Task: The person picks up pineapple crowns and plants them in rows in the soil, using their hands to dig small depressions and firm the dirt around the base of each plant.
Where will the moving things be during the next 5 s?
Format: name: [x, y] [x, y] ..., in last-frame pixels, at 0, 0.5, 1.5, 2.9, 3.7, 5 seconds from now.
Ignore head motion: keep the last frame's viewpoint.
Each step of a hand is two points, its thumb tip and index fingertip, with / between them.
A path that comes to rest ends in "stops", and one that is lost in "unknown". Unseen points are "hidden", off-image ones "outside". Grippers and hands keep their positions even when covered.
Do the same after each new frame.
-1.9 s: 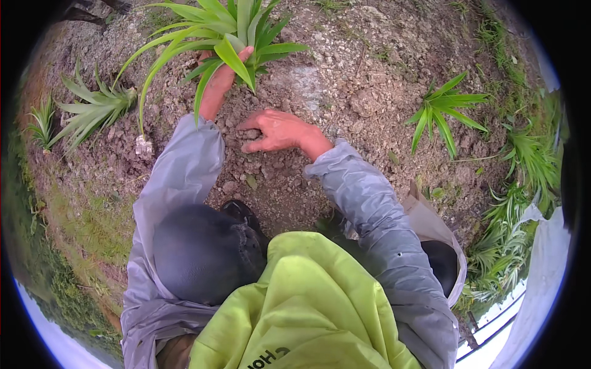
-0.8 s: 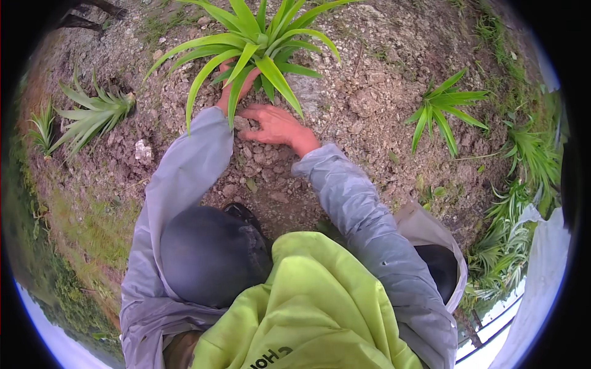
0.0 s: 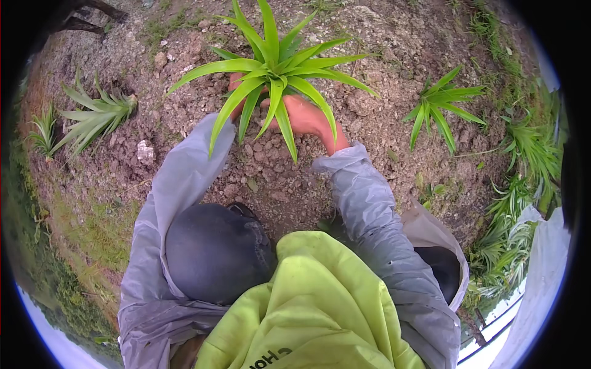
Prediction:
right hand: [264, 128]/[261, 107] [265, 147]/[256, 123] [295, 120]/[303, 89] [260, 150]/[256, 122] [264, 97]/[290, 82] [248, 86]/[257, 62]

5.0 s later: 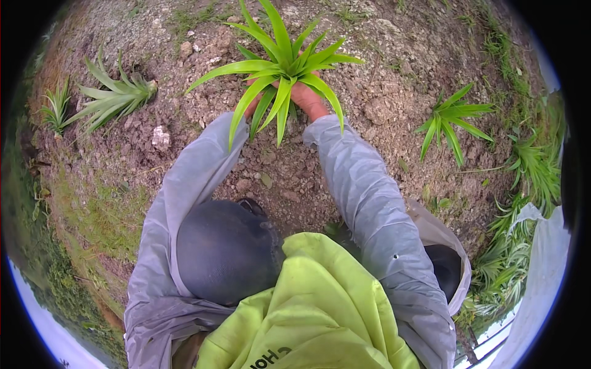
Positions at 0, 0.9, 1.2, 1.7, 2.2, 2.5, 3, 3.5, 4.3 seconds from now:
left hand: [282, 84]/[280, 76] [245, 100]/[224, 75] [233, 86]/[208, 73] [260, 76]/[260, 68] [254, 88]/[256, 74] [257, 80]/[255, 65] [253, 112]/[243, 97] [254, 113]/[248, 97] [238, 135]/[240, 129]
right hand: [271, 84]/[282, 62] [281, 84]/[286, 78] [278, 86]/[283, 74] [289, 85]/[282, 70] [284, 89]/[279, 74] [278, 79]/[280, 74] [277, 89]/[276, 71] [291, 101]/[324, 79] [248, 141]/[254, 131]

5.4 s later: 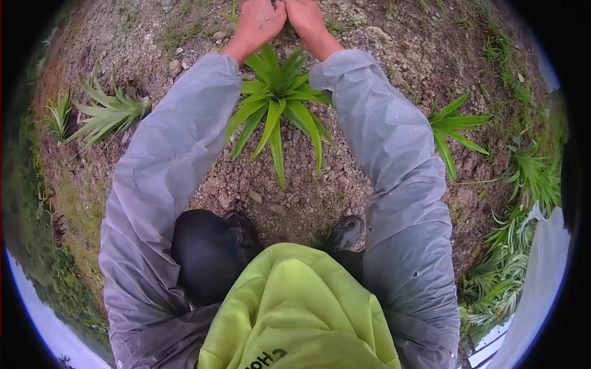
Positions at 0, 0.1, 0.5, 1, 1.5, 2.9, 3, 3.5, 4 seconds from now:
pale grey-green pineapple crown: [120, 111] [120, 111] [120, 111] [120, 111] [120, 111] [120, 111] [120, 111] [119, 113] [115, 82]
left hand: [283, 3]/[276, 1] [274, 34]/[265, 28] [253, 13]/outside [140, 161]/[126, 145] [97, 248]/[96, 235] [51, 170]/[56, 159] [58, 159]/[62, 147] [76, 113]/[82, 100] [60, 101]/[68, 92]
right hand: outside [268, 20]/[273, 22] [267, 54]/[265, 51] [279, 56]/[279, 49] [375, 141]/[387, 127] [115, 183]/[139, 170] [117, 165]/[138, 142] [129, 125]/[130, 90] [115, 98]/[130, 73]

